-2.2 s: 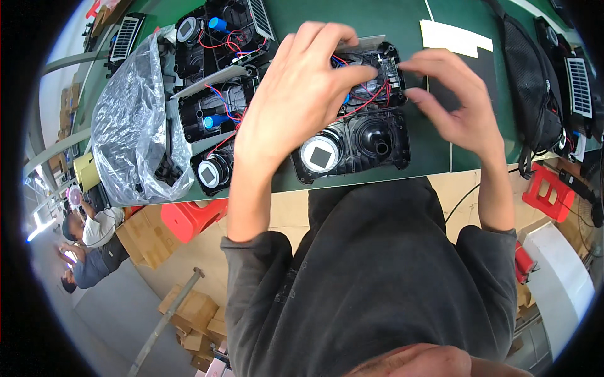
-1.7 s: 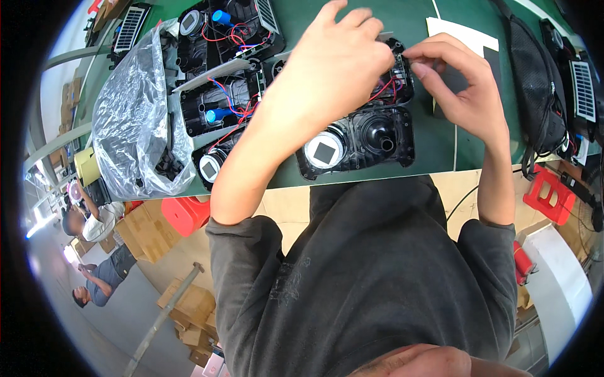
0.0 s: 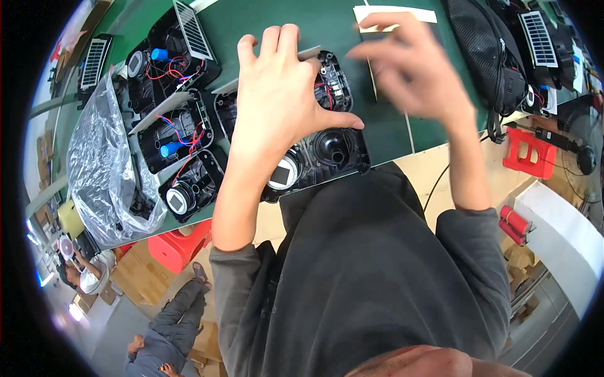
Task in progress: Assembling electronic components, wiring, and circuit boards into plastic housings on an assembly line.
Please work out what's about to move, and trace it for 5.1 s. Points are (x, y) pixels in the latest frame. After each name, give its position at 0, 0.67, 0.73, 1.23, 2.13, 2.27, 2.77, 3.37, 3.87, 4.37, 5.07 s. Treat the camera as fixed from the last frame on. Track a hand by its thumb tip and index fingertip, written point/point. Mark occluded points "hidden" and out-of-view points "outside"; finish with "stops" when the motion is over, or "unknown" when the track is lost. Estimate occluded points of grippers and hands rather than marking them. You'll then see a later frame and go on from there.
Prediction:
open black speaker housing with wired halves: (326, 106) (324, 113) (324, 113) (323, 118) (322, 122) (325, 123) (331, 120) (334, 121) (344, 129) (333, 114) (297, 108)
small black foam tape piece: hidden (428, 26) (427, 27) (367, 83) (326, 101) (333, 105) (332, 101) (334, 100) hidden hidden hidden
left hand: (349, 118)/(312, 65) (333, 104)/(309, 83) (330, 104)/(310, 88) (317, 108)/(310, 101) (313, 113)/(306, 106) (318, 117)/(315, 107) (325, 112)/(324, 102) (323, 108)/(324, 100) (327, 111)/(324, 108) (343, 131)/(332, 111) (339, 122)/(324, 107)
right hand: (376, 66)/(359, 50) (430, 33)/(425, 14) (430, 35)/(426, 19) (381, 76)/(379, 63) (335, 104)/(328, 90) (341, 107)/(337, 94) (345, 101)/(345, 91) (349, 99)/(346, 92) (351, 99)/(344, 94) (361, 116)/(355, 105) (362, 100)/(349, 81)

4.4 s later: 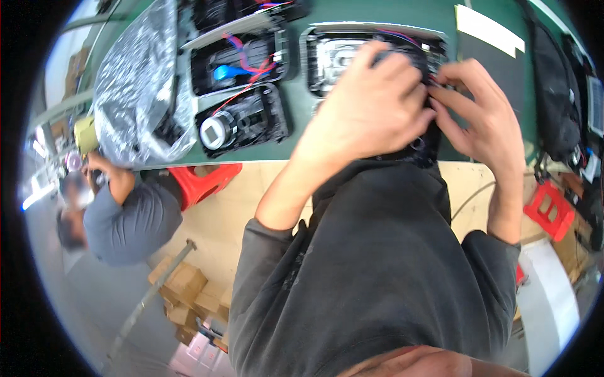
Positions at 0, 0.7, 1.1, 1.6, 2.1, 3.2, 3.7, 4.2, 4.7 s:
open black speaker housing with wired halves: (415, 94) (377, 77) (387, 95) (387, 95) (387, 95) (410, 97) (412, 98) (409, 97) (415, 99)
black loop strap: hidden hidden hidden (174, 76) hidden (448, 41) (434, 40) (428, 38) (449, 37)
left hand: (422, 114)/(418, 91) (423, 104)/(415, 84) (182, 83)/(177, 80) (176, 80)/(167, 82) (364, 88)/(381, 72) (410, 61)/(414, 48) (409, 60)/(412, 49) (408, 52)/(414, 41) (423, 70)/(438, 36)
right hand: (443, 106)/(442, 94) (446, 92)/(442, 69) (440, 96)/(448, 62) (441, 91)/(449, 63) (414, 101)/(409, 50) (448, 50)/(436, 21) (445, 42)/(442, 35) (441, 38)/(439, 29) (469, 39)/(463, 31)

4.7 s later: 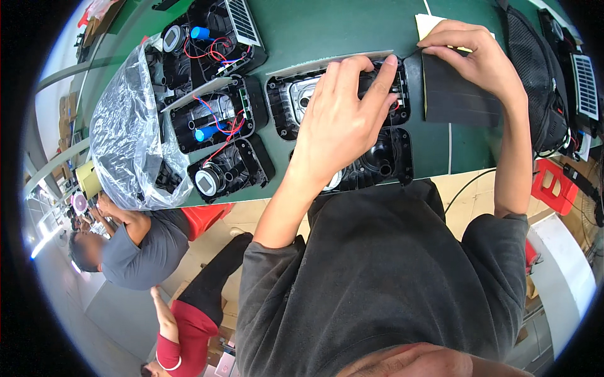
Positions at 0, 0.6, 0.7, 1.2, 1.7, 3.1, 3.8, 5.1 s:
open black speaker housing with wired halves: (382, 125) (381, 126) (380, 127) (345, 126) (351, 126) outside outside hidden
black foam tape sheet with pale backing: (456, 77) (456, 77) (456, 77) (456, 77) (456, 77) (469, 55) (465, 55) (469, 60)
black loop strap: (411, 54) (412, 51) (412, 51) (415, 31) (415, 31) hidden hidden hidden
left hand: (384, 98)/(393, 62) (390, 100)/(395, 63) (388, 101)/(392, 63) (336, 191)/(304, 161) (346, 205)/(317, 171) outside outside outside
right hand: (432, 51)/(425, 42) (439, 50)/(432, 41) (448, 44)/(440, 36) (466, 43)/(459, 33) (465, 45)/(460, 34) (464, 59)/(472, 42) (463, 58)/(471, 43) (467, 54)/(474, 43)

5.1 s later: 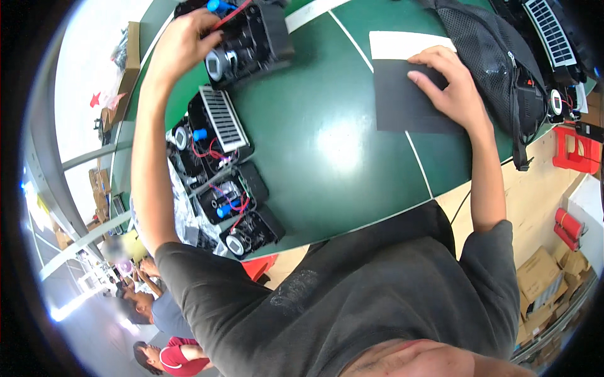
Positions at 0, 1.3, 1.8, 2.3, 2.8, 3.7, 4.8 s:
open black speaker housing with wired halves: (243, 33) (347, 197) (350, 188) (352, 203) (338, 204) (364, 194) (362, 195)
black foam tape sheet with pale backing: (412, 85) (397, 127) stops
small black foam tape piece: hidden hidden hidden (431, 65) (431, 71) (356, 181) (351, 176)
left hand: (215, 34)/(214, 23) (335, 176)/(325, 158) (369, 192)/(334, 140) (386, 192)/(339, 145) (361, 212)/(330, 177) (356, 187)/(347, 181) (354, 186)/(348, 184)
right hand: (414, 76)/(417, 62) (354, 139)/(348, 135) (365, 142)/(353, 135) (432, 78)/(426, 58) (436, 79)/(434, 60) (374, 184)/(364, 180) (367, 176)/(358, 173)

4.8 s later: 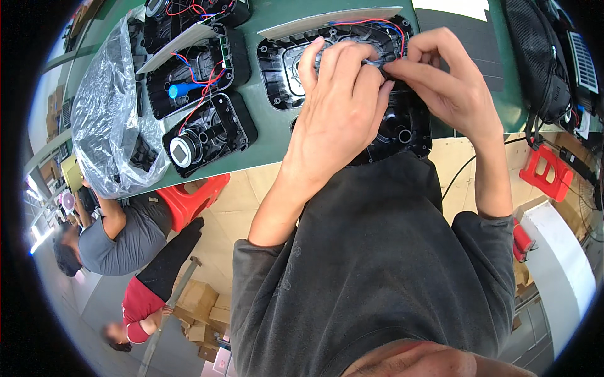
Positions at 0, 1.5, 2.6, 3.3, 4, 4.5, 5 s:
open black speaker housing with wired halves: (394, 99) (408, 103) (396, 98) (394, 96) (385, 113) (368, 76) (350, 81)
small black foam tape piece: (385, 72) (410, 75) hidden hidden hidden hidden hidden
left hand: (382, 88)/(381, 78) (394, 81)/(394, 75) (394, 55)/(406, 33) (391, 64)/(398, 41) (402, 74)/(394, 36) (369, 156)/(353, 79) (142, 84)/(140, 69)
right hand: (404, 80)/(400, 68) (423, 79)/(425, 64) (428, 53)/(436, 47) (416, 55)/(428, 48) (420, 45)/(413, 32) (418, 44)/(415, 27) (384, 47)/(410, 24)

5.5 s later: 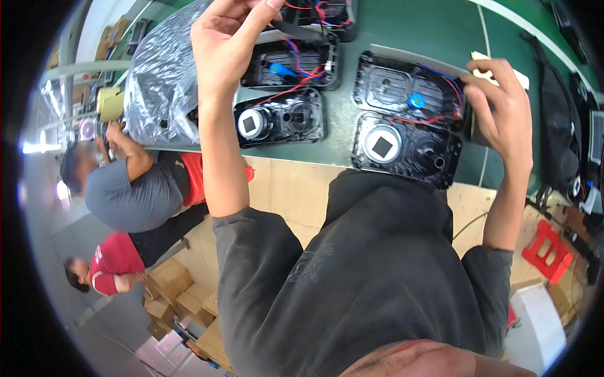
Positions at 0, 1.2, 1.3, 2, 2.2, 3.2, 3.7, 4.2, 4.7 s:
open black speaker housing with wired halves: (411, 121) (436, 126) (436, 126) (438, 126) (438, 127) (436, 130) stops
black loop strap: (288, 28) (478, 91) (474, 90) (461, 87) (461, 85) (460, 89) (472, 86) (466, 87) (467, 87)
left hand: (265, 4)/outside (441, 101)/(450, 90) (442, 98)/(451, 89) (438, 96)/(441, 91) (438, 93)/(442, 89) (437, 93)/(443, 86) (439, 97)/(451, 89) (444, 98)/(456, 90) (442, 102)/(457, 89)
right hand: (463, 89)/(470, 78) (472, 112)/(465, 65) (473, 112)/(465, 72) (471, 89)/(469, 83) (469, 90)/(466, 81) (469, 93)/(467, 84) (468, 80)/(468, 69) (474, 92)/(472, 82) (474, 99)/(472, 85)

